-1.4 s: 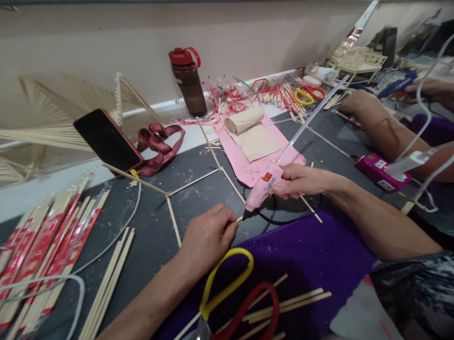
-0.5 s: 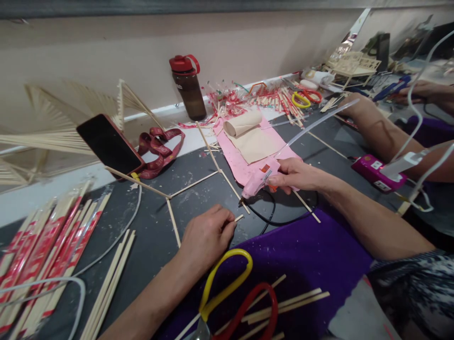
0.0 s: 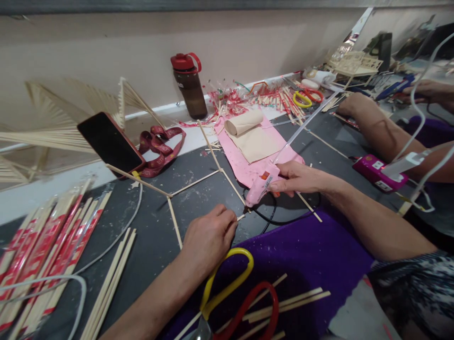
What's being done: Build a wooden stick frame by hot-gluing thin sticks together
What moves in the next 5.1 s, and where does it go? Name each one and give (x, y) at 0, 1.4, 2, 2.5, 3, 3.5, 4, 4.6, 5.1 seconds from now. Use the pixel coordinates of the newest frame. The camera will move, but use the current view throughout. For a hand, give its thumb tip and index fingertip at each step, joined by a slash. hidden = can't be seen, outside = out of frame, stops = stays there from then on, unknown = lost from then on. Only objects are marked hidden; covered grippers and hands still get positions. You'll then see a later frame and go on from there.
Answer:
pink hot glue gun: (263, 182) (265, 163) (257, 144) (257, 147) (258, 151) stops
right hand: (271, 190)/(269, 190) (269, 165)/(271, 169) (259, 139)/(263, 149) (263, 145)/(266, 141) (255, 211)/(251, 211) (251, 215)/(249, 212) (249, 213)/(249, 211) (248, 212)/(250, 213) (249, 213)/(254, 215)

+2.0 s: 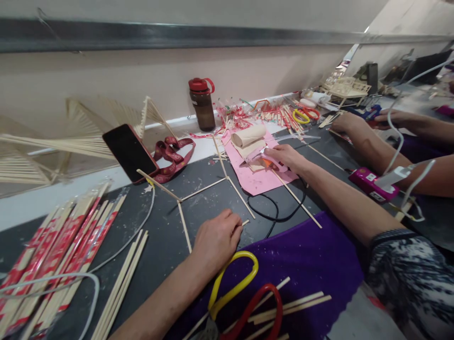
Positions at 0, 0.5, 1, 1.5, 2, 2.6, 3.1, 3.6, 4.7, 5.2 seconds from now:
left hand: (239, 225)/(239, 232) (240, 225)/(239, 230) (241, 226)/(240, 231) (241, 225)/(240, 232) (241, 225)/(240, 231) (241, 226)/(239, 233) (241, 224)/(240, 232) (242, 224)/(240, 233) (187, 239)/(192, 232) (191, 266)/(191, 263)
right hand: (263, 150)/(267, 159) (267, 156)/(270, 153) (259, 216)/(256, 216) (256, 219)/(254, 217) (254, 218)/(254, 216) (253, 217)/(255, 219) (254, 217)/(258, 221) (253, 216)/(258, 220) (254, 223)/(249, 222) (252, 224)/(250, 225)

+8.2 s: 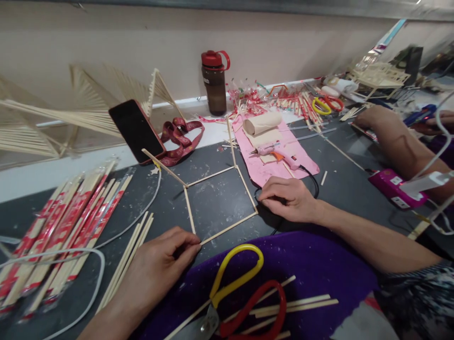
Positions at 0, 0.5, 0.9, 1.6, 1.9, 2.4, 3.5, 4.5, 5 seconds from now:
right hand: (267, 202)/(260, 205) (260, 210)/(266, 209) (272, 205)/(270, 199) (296, 192)/(294, 194) (288, 194)/(281, 195) (281, 209)/(281, 210) (276, 195)/(275, 196) (280, 196)/(273, 198) (276, 196)/(273, 193)

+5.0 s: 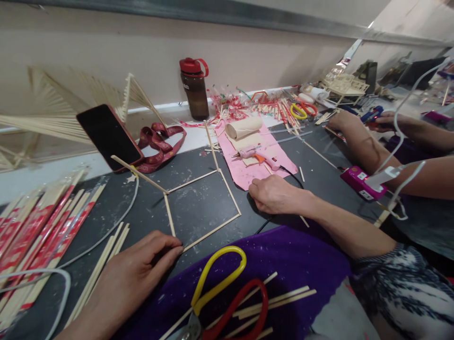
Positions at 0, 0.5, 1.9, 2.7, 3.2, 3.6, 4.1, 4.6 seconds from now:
right hand: (258, 198)/(256, 195) (272, 196)/(262, 200) (261, 212)/(264, 214) (263, 210)/(262, 213) (267, 205)/(263, 206) (262, 210)/(264, 212) (262, 179)/(259, 183) (221, 134)/(215, 135)

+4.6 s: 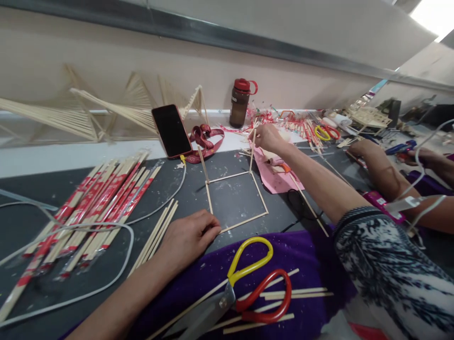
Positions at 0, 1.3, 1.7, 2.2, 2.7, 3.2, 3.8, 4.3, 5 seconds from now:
left hand: (220, 227)/(218, 231) (220, 234)/(218, 235) (220, 233)/(219, 238) (218, 232)/(220, 232) (215, 237)/(216, 237) (217, 237)/(215, 244) (215, 237)/(214, 244) (216, 237)/(214, 246) (216, 236)/(217, 236)
right hand: (258, 140)/(252, 140) (269, 215)/(265, 213) (271, 213)/(268, 217) stops

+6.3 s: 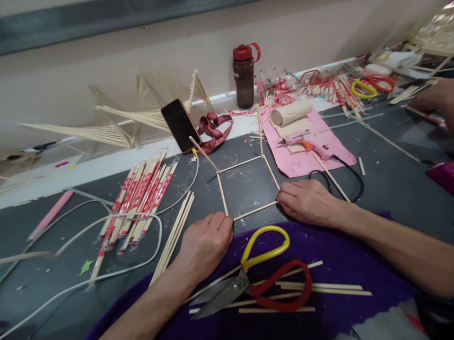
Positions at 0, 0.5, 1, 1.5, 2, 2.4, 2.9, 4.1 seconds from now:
left hand: (227, 226)/(227, 232) (228, 225)/(227, 232) (221, 202)/(221, 199) (219, 177)/(216, 171) (220, 174)/(220, 173) (219, 173)/(219, 175) (220, 172)/(219, 175) (220, 173)/(217, 180)
right hand: (283, 201)/(285, 203) (282, 200)/(284, 202) (285, 194)/(280, 195) (270, 158)/(268, 156) (266, 158)/(264, 156) (271, 155)/(263, 156) (277, 155)/(271, 156) (274, 159)/(273, 159)

